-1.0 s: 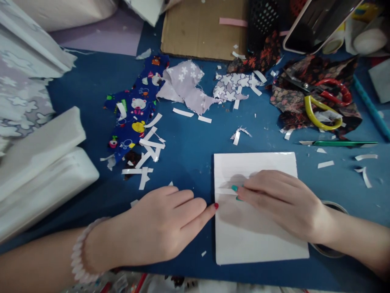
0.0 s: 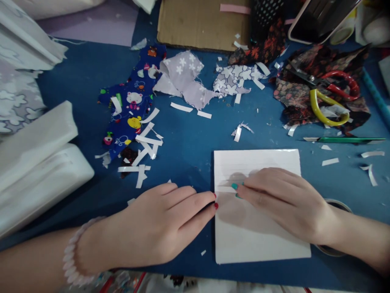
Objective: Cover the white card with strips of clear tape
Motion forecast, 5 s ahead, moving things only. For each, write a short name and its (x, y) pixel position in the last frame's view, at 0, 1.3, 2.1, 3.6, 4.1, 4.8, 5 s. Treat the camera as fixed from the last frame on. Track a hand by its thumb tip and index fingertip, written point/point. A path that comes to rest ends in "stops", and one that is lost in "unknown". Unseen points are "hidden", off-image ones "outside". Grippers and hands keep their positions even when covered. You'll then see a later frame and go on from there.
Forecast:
white square card: (260, 205) (260, 205) (260, 205) (260, 205) (260, 205) (263, 214) (267, 221)
left hand: (198, 214)/(211, 209) (200, 212)/(212, 208) (200, 212)/(214, 207) (200, 212)/(214, 206) (208, 226)/(214, 209) (218, 243)/(219, 225) (220, 250)/(218, 240)
right hand: (255, 199)/(241, 196) (252, 199)/(237, 194) (249, 199)/(236, 193) (249, 196)/(236, 193) (273, 183)/(256, 176) (313, 191)/(299, 194) (315, 197)/(304, 196)

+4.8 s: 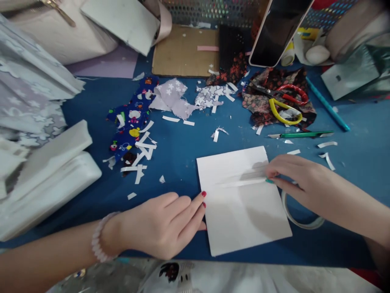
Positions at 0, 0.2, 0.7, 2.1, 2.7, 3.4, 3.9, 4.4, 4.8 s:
thin roll of tape: (302, 206) (300, 201) (303, 203) (288, 191) (287, 191) stops
left hand: (202, 224)/(203, 209) (204, 229)/(202, 221) (208, 214)/(215, 200) (203, 213)/(222, 209) (205, 214)/(220, 210) (204, 216)/(219, 213) (204, 215)/(218, 213) stops
right hand: (273, 174)/(267, 179) (274, 177)/(269, 179) (266, 182)/(278, 187) (254, 176)/(267, 180) (258, 176)/(264, 181) (256, 174)/(260, 180) (255, 173)/(260, 179) (255, 174)/(263, 180) (255, 173)/(260, 179)

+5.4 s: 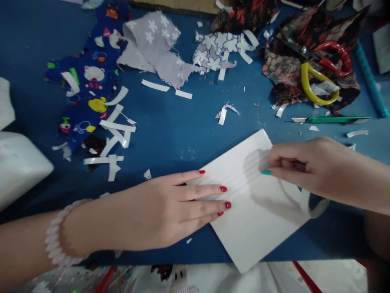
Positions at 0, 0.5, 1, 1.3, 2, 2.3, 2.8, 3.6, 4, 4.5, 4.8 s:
white square card: (252, 198) (252, 198) (252, 198) (252, 198) (252, 198) (262, 218) (246, 201) (228, 194) (218, 142) (212, 132) (210, 132)
thin roll of tape: (316, 194) (317, 191) (318, 191) (318, 192) (310, 191) (321, 198) (331, 204) (296, 214) (260, 201) stops
green craft knife: (331, 120) (331, 120) (331, 120) (331, 120) (331, 120) (331, 120) (331, 120) (331, 120) (331, 120) (316, 135) (303, 149)
left hand: (207, 222)/(225, 215) (206, 224)/(222, 217) (205, 226)/(221, 220) (207, 224)/(220, 220) (201, 218)/(221, 218) (195, 200)/(225, 176) (204, 229)/(206, 194) unknown
right hand: (267, 169)/(275, 173) (277, 168)/(288, 165) (288, 165)/(291, 169) (287, 161)/(288, 167) (291, 167)/(289, 167) (305, 174)/(300, 174) (371, 201)/(359, 185) (314, 226)/(304, 226) (297, 164)/(292, 162) (344, 118)/(325, 113) (278, 170)/(273, 160)

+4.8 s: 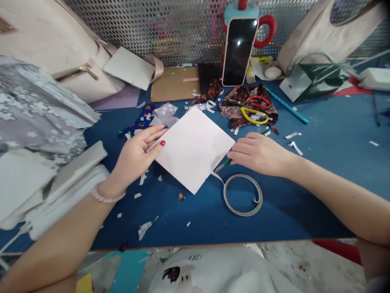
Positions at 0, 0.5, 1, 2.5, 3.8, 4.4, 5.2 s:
white square card: (194, 148) (195, 148) (193, 142) (194, 142) (194, 142) (195, 142) (177, 105)
green craft knife: (247, 147) (244, 147) (242, 151) (242, 151) (261, 132) (265, 139) (265, 139)
left hand: (166, 143)/(164, 126) (167, 142)/(171, 134) (179, 154)/(177, 137) (183, 155)/(181, 138) (181, 156)/(178, 136) (182, 157)/(179, 134) (168, 143)/(168, 123)
right hand: (231, 160)/(232, 157) (227, 158)/(229, 160) (227, 158)/(228, 160) (224, 158)/(229, 165) (255, 135)/(265, 141) (220, 175)/(227, 184) (226, 177)/(226, 183)

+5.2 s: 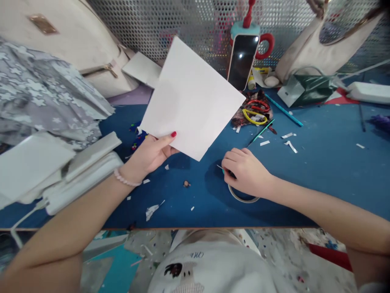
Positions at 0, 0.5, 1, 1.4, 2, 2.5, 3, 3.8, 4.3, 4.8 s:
white square card: (190, 101) (193, 96) (208, 141) (219, 196) (225, 189) (226, 190) (226, 190) (226, 190) (226, 190) (224, 184)
thin roll of tape: (244, 184) (250, 173) (272, 165) (276, 177) (275, 194) (254, 206) (251, 202) (253, 204) (257, 220) (243, 212)
green craft knife: (261, 133) (261, 133) (261, 133) (261, 133) (261, 133) (261, 133) (259, 137) (245, 122) (255, 126) (255, 126)
left hand: (181, 132)/(180, 116) (181, 136)/(184, 119) (189, 152)/(190, 145) (196, 187)/(204, 188) (199, 166)/(208, 164) (214, 194)/(216, 196) (212, 190)/(213, 194) (210, 193)/(217, 195) (209, 225)/(221, 202) (204, 205)/(211, 185)
right hand: (228, 168)/(228, 173) (237, 154)/(241, 153) (252, 140)/(257, 141) (251, 160)/(256, 157) (243, 189)/(245, 185) (236, 200)/(226, 199) (261, 144)/(249, 142) (253, 133)/(245, 127) (243, 195)/(242, 178) (240, 192)/(241, 176)

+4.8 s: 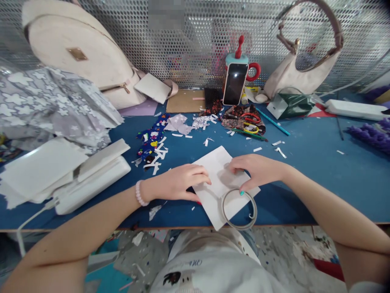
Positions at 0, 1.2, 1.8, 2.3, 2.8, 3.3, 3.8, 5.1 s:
white square card: (222, 185) (219, 175) stops
thin roll of tape: (239, 209) (260, 158) (260, 157) (260, 167) stops
left hand: (204, 203)/(210, 186) (200, 176)/(200, 178) (198, 177)/(198, 180) (196, 174)/(194, 177) (191, 172)/(185, 176) (192, 177)/(194, 177) (190, 170)/(189, 178) (183, 170)/(185, 180)
right hand: (237, 192)/(237, 178) (270, 157)/(271, 154) (246, 153)/(242, 150) (215, 172)/(216, 169) (228, 167)/(231, 163) (208, 172)/(207, 168) (207, 166)/(204, 168) (208, 165)/(205, 169)

